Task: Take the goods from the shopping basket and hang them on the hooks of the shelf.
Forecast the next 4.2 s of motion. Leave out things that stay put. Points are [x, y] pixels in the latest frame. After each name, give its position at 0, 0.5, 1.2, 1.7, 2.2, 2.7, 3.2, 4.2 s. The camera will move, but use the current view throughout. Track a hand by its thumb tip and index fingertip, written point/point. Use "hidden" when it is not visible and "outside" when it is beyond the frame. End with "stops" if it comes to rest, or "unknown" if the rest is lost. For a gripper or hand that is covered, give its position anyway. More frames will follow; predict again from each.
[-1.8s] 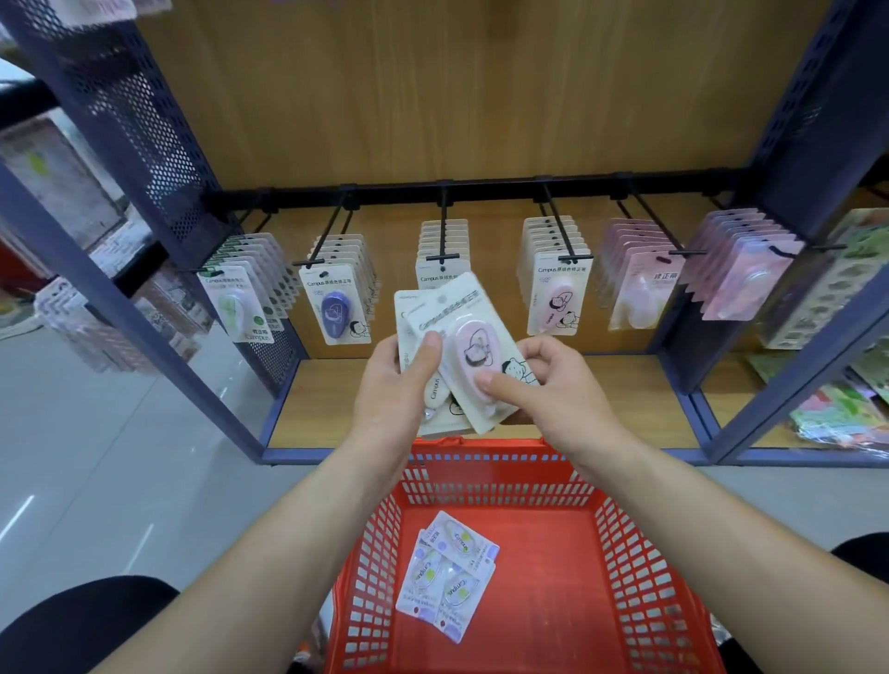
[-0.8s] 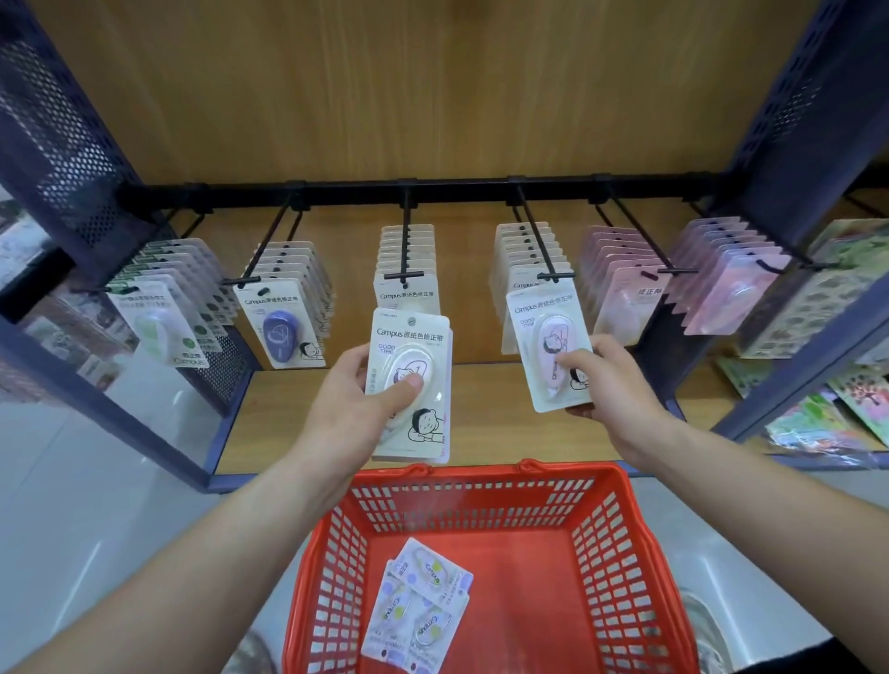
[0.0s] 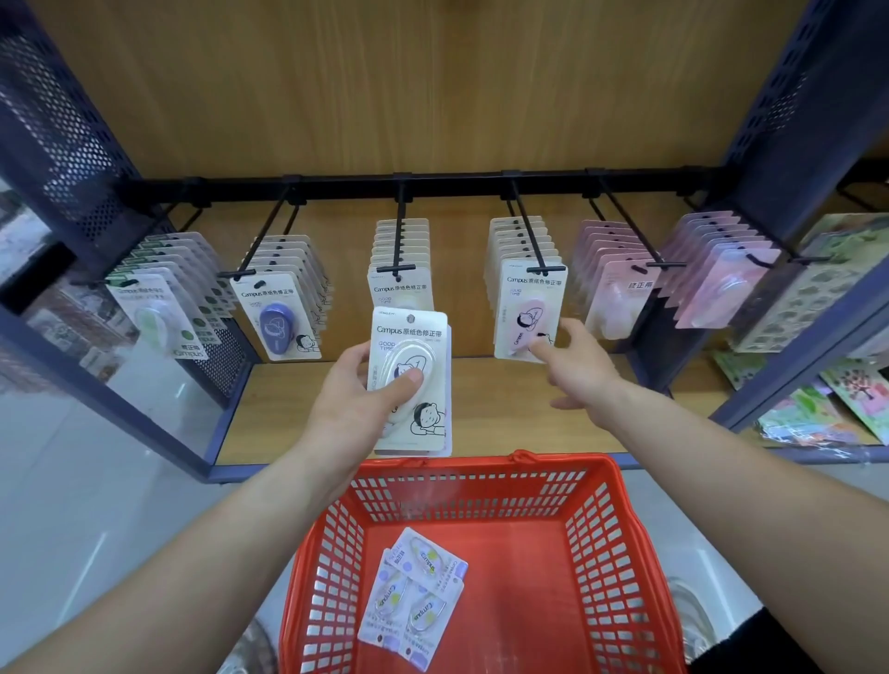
white correction tape pack with cartoon card: [408, 379] [404, 379] [400, 330] [400, 326] [393, 313] stops
pink-label Campus correction tape pack: [447, 392] [366, 359] [323, 397] [317, 404] [327, 389] [426, 402] [551, 395] [689, 62]
left hand: [422, 372]/[401, 348] [419, 383]/[389, 346] [322, 384]/[315, 362] [317, 390]/[307, 366] [325, 382]/[315, 356] [426, 407]/[413, 378] [551, 399]/[540, 371] [666, 61]/[606, 2]
right hand: [535, 334]/[550, 319] [421, 374]/[438, 387] [410, 318]/[411, 317] [408, 312]/[415, 318] [402, 330]/[426, 330] [487, 380]/[507, 372] [653, 371]/[668, 364] [684, 65]/outside

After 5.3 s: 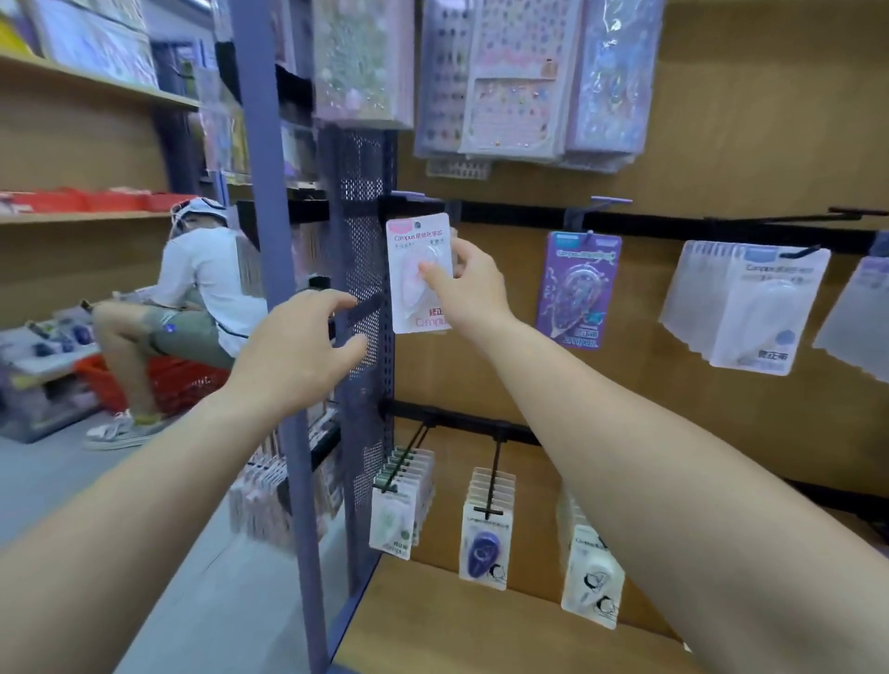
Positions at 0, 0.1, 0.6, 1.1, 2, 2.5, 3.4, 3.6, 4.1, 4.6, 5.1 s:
left hand: [363, 335]/[353, 299] [363, 337]/[353, 301] [390, 379]/[382, 343] outside outside outside outside outside outside outside outside
right hand: [430, 261]/[426, 248] [428, 259]/[431, 242] [441, 334]/[472, 301] outside outside outside outside outside outside outside outside

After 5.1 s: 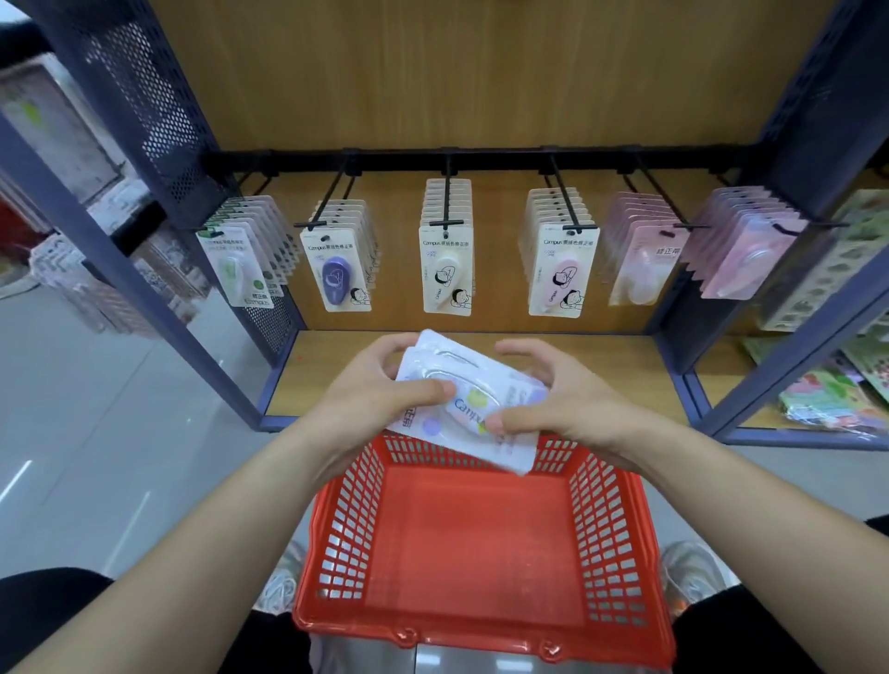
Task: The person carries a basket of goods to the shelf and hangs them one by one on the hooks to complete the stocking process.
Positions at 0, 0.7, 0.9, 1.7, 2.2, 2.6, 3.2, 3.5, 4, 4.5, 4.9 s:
purple-label Campus correction tape pack: [467, 409] [491, 392] [483, 369] [430, 307] [155, 62] [121, 35] [586, 3] outside outside outside outside
purple-label Campus correction tape pack: [469, 367] [442, 405] [436, 370] [331, 287] [17, 68] outside outside outside outside outside outside
purple-label Campus correction tape pack: [482, 360] hidden hidden [365, 227] outside outside outside hidden hidden hidden outside
left hand: [456, 399]/[440, 349] [507, 430]/[462, 388] [504, 396]/[452, 357] [396, 323]/[381, 290] [154, 122]/[109, 77] [145, 113]/[87, 65] [498, 94]/[453, 47] outside outside outside outside
right hand: [487, 432]/[490, 350] [505, 340]/[508, 329] [496, 348]/[475, 326] [457, 307]/[468, 293] [252, 94]/[275, 79] [218, 65]/[246, 58] [598, 47]/[591, 83] outside outside outside outside

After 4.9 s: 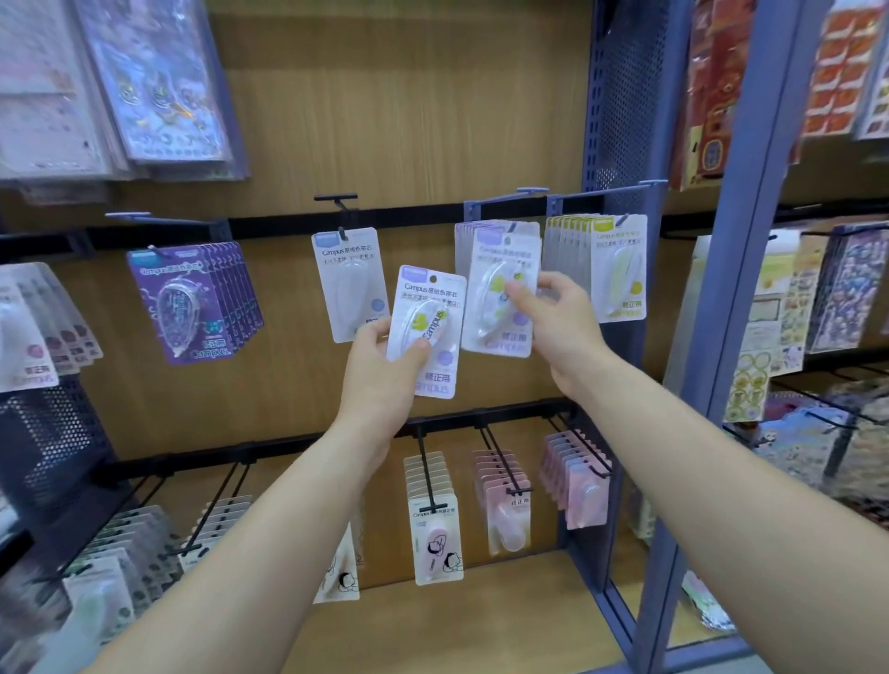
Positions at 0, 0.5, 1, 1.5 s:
purple-label Campus correction tape pack: [501, 293] [514, 271] [516, 274] hidden
purple-label Campus correction tape pack: [426, 331] [432, 313] [469, 282] [507, 271]
left hand: [423, 334]/[406, 316] [431, 317]/[413, 302] [465, 289]/[447, 267] [504, 271]/[482, 262]
right hand: [507, 281]/[509, 282] [523, 255]/[523, 254] [517, 281]/[534, 282] [557, 313]/[559, 304]

